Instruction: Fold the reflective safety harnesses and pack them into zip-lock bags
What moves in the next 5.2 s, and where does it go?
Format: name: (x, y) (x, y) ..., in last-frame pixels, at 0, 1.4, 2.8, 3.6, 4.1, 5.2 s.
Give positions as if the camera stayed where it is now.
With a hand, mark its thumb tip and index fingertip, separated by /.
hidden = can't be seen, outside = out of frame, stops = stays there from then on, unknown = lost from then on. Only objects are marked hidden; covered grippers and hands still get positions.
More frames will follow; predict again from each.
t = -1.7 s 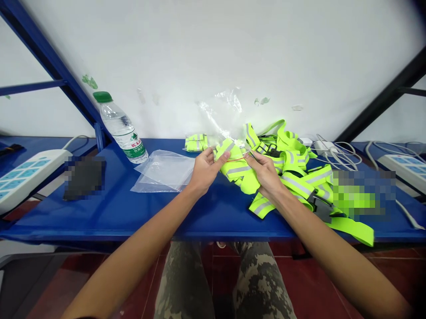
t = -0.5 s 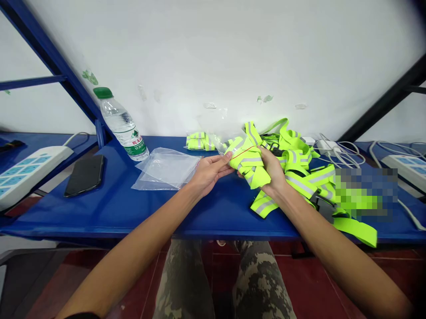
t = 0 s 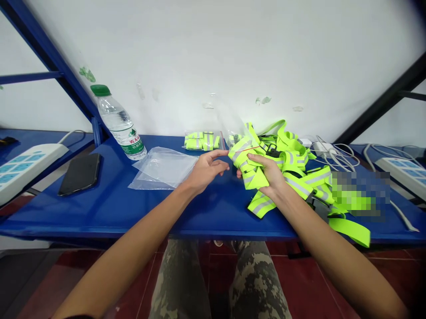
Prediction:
folded neon reflective harness: (248, 161) (246, 162) (239, 164) (233, 160) (225, 154) (225, 145)
clear zip-lock bag: (232, 131) (226, 137) (223, 148) (218, 141) (215, 139) (226, 146)
left hand: (232, 164)/(232, 155) (227, 164)/(226, 169) (239, 150)/(240, 154) (241, 160)/(239, 151) (227, 145)/(230, 145) (249, 168)/(247, 164)
right hand: (245, 155)/(240, 156) (244, 157)/(242, 156) (237, 160)/(236, 154) (240, 158)/(244, 157) (228, 177)/(232, 148) (236, 166)/(236, 167)

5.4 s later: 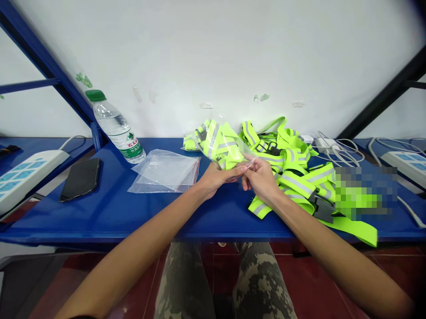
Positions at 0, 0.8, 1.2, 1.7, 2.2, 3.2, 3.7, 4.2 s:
folded neon reflective harness: (220, 144) (214, 139) (212, 138) (222, 143) stops
right hand: (235, 166)/(234, 166) (243, 157)/(245, 157) (245, 156)/(242, 158) (248, 151)/(247, 156) (244, 156)/(246, 160) (241, 161)/(243, 164) (238, 164)/(239, 166) (235, 169)/(236, 170)

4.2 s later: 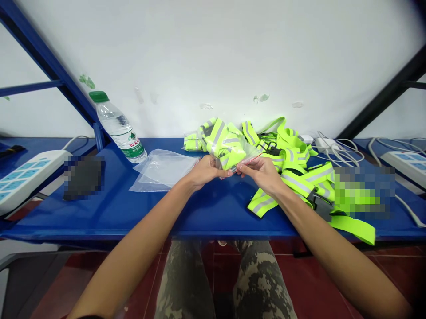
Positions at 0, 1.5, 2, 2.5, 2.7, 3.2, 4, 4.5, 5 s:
folded neon reflective harness: (224, 144) (225, 144) (226, 145) (220, 143) (222, 145) (227, 149) (225, 154) (228, 158) (236, 142)
clear zip-lock bag: (228, 145) (230, 146) (230, 147) (225, 147) (226, 148) (229, 152) (226, 156) (232, 161) (241, 144)
left hand: (238, 176)/(231, 170) (239, 179)/(235, 167) (240, 183)/(237, 170) (232, 156)/(234, 154) (233, 157)/(236, 156) (230, 153)/(231, 150) (226, 149)/(224, 146) (229, 150)/(227, 148) (226, 147)/(216, 144)
right hand: (234, 168)/(236, 169) (233, 175)/(239, 157) (231, 178)/(235, 162) (241, 158)/(239, 163) (242, 158)/(241, 164) (248, 153)/(247, 157) (253, 149)/(255, 156) (236, 163)/(235, 157) (255, 137)/(255, 138)

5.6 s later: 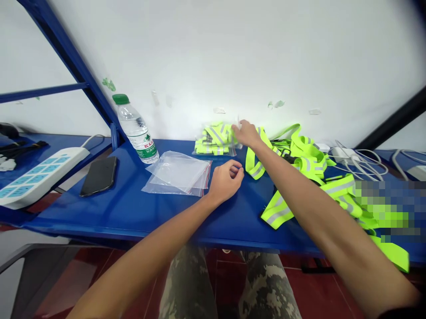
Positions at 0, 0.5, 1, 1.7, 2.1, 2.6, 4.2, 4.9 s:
folded neon reflective harness: (219, 135) (234, 135) stops
clear zip-lock bag: (221, 135) (237, 135) stops
neon reflective harness with black buckle: (288, 152) (288, 152) (287, 151) (281, 149) (255, 148) (259, 146) hidden (240, 149)
left hand: (243, 170)/(243, 170) (241, 172)/(243, 172) (244, 173)/(245, 175) (277, 155)/(262, 135) (239, 138)/(239, 132) (222, 122)/(221, 139) unknown
right hand: (233, 126)/(235, 125) (225, 152)/(221, 148) (268, 159)/(274, 153) (269, 131)/(274, 126) (252, 169)/(255, 137) (280, 121)/(277, 124) (280, 163)/(266, 149) (273, 117)/(268, 118)

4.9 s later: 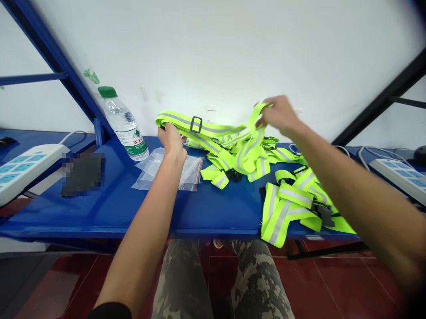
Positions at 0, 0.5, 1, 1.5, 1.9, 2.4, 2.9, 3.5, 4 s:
neon reflective harness with black buckle: (230, 144) (251, 116) (266, 134) (259, 151) (245, 164) (241, 159) (230, 140) (230, 157) (230, 159)
left hand: (172, 119)/(170, 115) (157, 119)/(159, 115) (218, 176)/(226, 162) (231, 144)/(225, 145) (222, 136)/(221, 141) (212, 122)/(210, 110) (200, 90)/(191, 74) (228, 146)/(222, 136) (225, 147)/(220, 134)

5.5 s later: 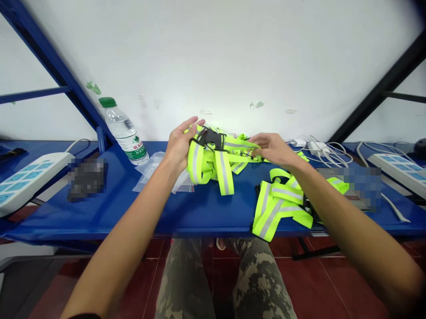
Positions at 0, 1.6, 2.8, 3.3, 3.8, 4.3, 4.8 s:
neon reflective harness with black buckle: (218, 155) (229, 156) (227, 162) (224, 167) (225, 167) (230, 161) (254, 152)
left hand: (201, 126)/(201, 119) (181, 117)/(180, 113) (215, 125)/(210, 116) (215, 119)/(208, 117) (221, 128)/(216, 119) (222, 124)/(207, 128) (236, 174)/(238, 160)
right hand: (250, 153)/(248, 144) (288, 152)/(301, 148) (225, 145)/(227, 143) (209, 154)/(215, 133) (207, 175)/(216, 171) (223, 136)/(227, 145) (276, 79)/(278, 91)

